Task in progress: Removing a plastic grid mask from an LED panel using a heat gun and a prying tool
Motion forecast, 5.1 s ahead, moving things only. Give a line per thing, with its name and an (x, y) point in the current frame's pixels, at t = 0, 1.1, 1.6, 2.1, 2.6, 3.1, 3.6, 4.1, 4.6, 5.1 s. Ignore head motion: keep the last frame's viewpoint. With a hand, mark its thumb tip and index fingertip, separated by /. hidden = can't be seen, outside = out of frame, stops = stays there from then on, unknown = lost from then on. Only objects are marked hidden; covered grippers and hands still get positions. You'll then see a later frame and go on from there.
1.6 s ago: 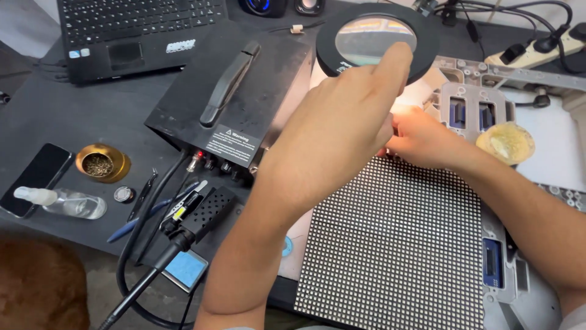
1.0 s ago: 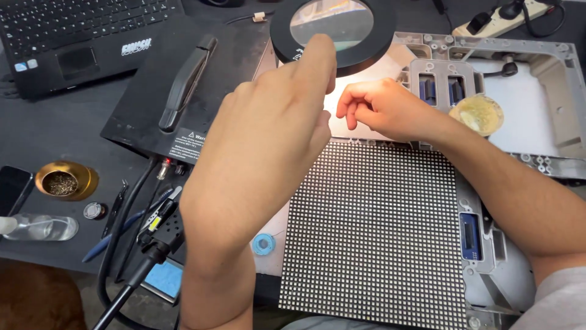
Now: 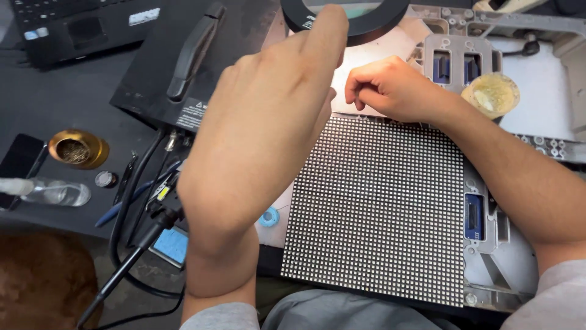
gray pen-shaped electric screwdriver: hidden (306, 134) (275, 135) (270, 152) (279, 148) (281, 150) (296, 177) (299, 169) (296, 177) (296, 170)
left hand: (304, 91)/(317, 67) (323, 135)/(292, 70) (299, 138)/(248, 93) (296, 147)/(245, 126) (298, 144)/(269, 119) (302, 146)/(271, 121) (319, 162)/(307, 149) (313, 158)/(306, 139) (304, 168)/(303, 146) (310, 169)/(305, 143)
right hand: (367, 94)/(352, 106) (324, 188)/(318, 176) (318, 195)/(309, 169) (320, 193)/(308, 172) (321, 188)/(311, 172) (323, 187)/(313, 171) (317, 193)/(325, 184) (299, 184)/(326, 182) (308, 178)/(313, 182) (312, 189)/(304, 179)

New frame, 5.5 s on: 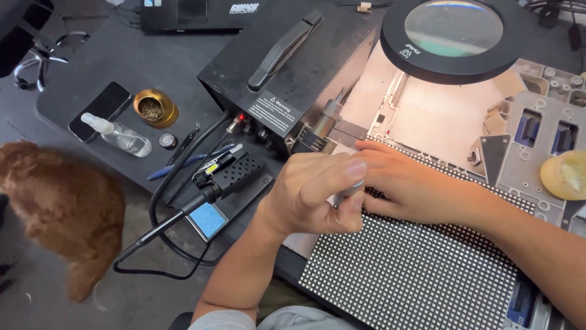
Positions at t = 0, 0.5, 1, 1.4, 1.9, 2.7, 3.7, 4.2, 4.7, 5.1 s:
gray pen-shaped electric screwdriver: (346, 192) (346, 189) (348, 181) (302, 160) (267, 179) (294, 194) (288, 202) (257, 241) stops
black plastic grid mask: (376, 193) (376, 193) (376, 193) (376, 193) (376, 193) (376, 193) (376, 193) (376, 193) (376, 193) (401, 219)
left hand: (360, 191)/(367, 172) (361, 187)/(365, 164) (360, 184)/(361, 160) (321, 160)/(292, 132) (248, 214)/(221, 208) (267, 255)/(270, 249) (272, 240)/(267, 235) (412, 212)/(389, 211) (440, 154)/(419, 165) (455, 150)/(420, 163)
right hand: (354, 202)/(348, 198) (354, 203)/(347, 197) (342, 210)/(343, 198) (339, 205)/(340, 202) (353, 175)/(355, 178) (300, 85)/(303, 86) (394, 164)/(393, 148) (416, 174)/(417, 160) (447, 176)/(452, 176) (457, 172)/(461, 183)

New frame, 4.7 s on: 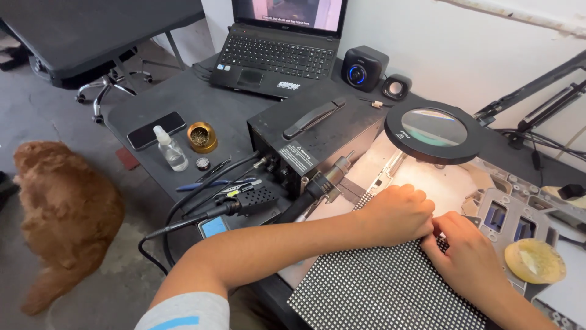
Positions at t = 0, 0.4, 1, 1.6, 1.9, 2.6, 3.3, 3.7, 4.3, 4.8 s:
black plastic grid mask: (380, 248) (387, 244) (388, 243) (391, 244) (392, 243) (390, 236) (388, 233) stops
left hand: (424, 218)/(407, 225) (436, 215)/(409, 223) (442, 216)/(409, 223) (445, 211)/(410, 224) (448, 208)/(409, 223) (393, 196)/(418, 191) (369, 204)/(375, 201) (351, 211)/(371, 195) (354, 218)/(370, 194) (358, 218)/(366, 202)
right hand: (429, 237)/(433, 239) (437, 235)/(440, 245) (437, 235)/(442, 247) (432, 232)/(438, 242) (429, 230)/(433, 240) (426, 236)/(428, 239) stops

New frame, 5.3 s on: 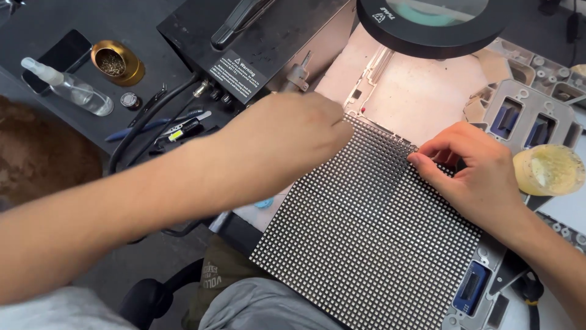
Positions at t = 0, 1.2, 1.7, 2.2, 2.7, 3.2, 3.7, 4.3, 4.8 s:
gray pen-shaped electric screwdriver: (221, 221) (221, 221) (221, 221) (221, 221) (221, 221) (221, 221) (236, 188) (174, 160) (358, 96)
black plastic grid mask: (363, 166) (358, 150) (354, 150) (344, 149) (350, 155) (369, 170) stops
left hand: (283, 141)/(317, 150) (317, 195)/(308, 159) (320, 195)/(313, 154) (320, 195)/(307, 146) (253, 168)/(241, 145) (232, 218)/(229, 197) (227, 215)/(216, 208) (157, 150)/(124, 113) (356, 115)/(314, 2)
right hand: (413, 156)/(419, 158) (414, 160)/(416, 140) (404, 169)/(395, 142) (400, 173)/(391, 145) (404, 180)/(387, 151) (403, 184)/(391, 150) (404, 183)/(399, 152) (399, 184)/(396, 154) (399, 185)/(395, 152)

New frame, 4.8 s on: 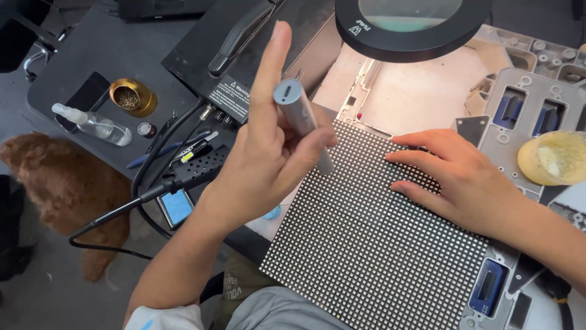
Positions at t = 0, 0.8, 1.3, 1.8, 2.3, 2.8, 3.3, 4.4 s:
gray pen-shaped electric screwdriver: (304, 124) (325, 135) (340, 138) (347, 153) (342, 144) (343, 146) (348, 139) (34, 324)
left hand: (330, 132)/(275, 36) (349, 140)/(319, 76) (360, 144)/(365, 86) (353, 148)/(368, 114) (350, 150)/(366, 101) (352, 149)/(369, 100) (358, 150)/(376, 94) (142, 301)/outside
right hand: (395, 190)/(388, 157) (394, 191)/(387, 158) (395, 189)/(386, 157) (395, 191)/(386, 159) (395, 191)/(388, 160) (396, 193)/(388, 161) (394, 191)/(385, 161) (395, 200)/(389, 192)

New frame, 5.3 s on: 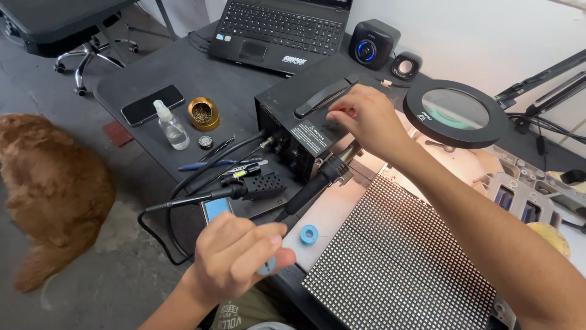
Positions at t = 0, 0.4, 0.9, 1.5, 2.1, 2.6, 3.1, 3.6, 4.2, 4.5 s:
gray pen-shaped electric screwdriver: (271, 254) (267, 250) (283, 241) (278, 234) (241, 261) stops
black plastic grid mask: (387, 213) (387, 213) (387, 213) (387, 213) (387, 213) (411, 224) (402, 217) (397, 214) stops
left hand: (290, 257)/(272, 245) (283, 272)/(255, 259) (282, 269)/(274, 266) (277, 262)/(281, 258) (419, 257)/(425, 200) (408, 267)/(436, 179) (399, 265)/(400, 169) (394, 245)/(374, 186) (390, 240)/(376, 189) (391, 232)/(377, 186)
right hand: (328, 116)/(328, 113) (371, 131)/(361, 118) (421, 212)/(426, 191) (433, 225)/(434, 209) (434, 225)/(436, 206) (439, 225)/(442, 205) (437, 223)/(436, 199) (435, 227)/(431, 204) (431, 234)/(429, 201) (427, 241)/(422, 203)

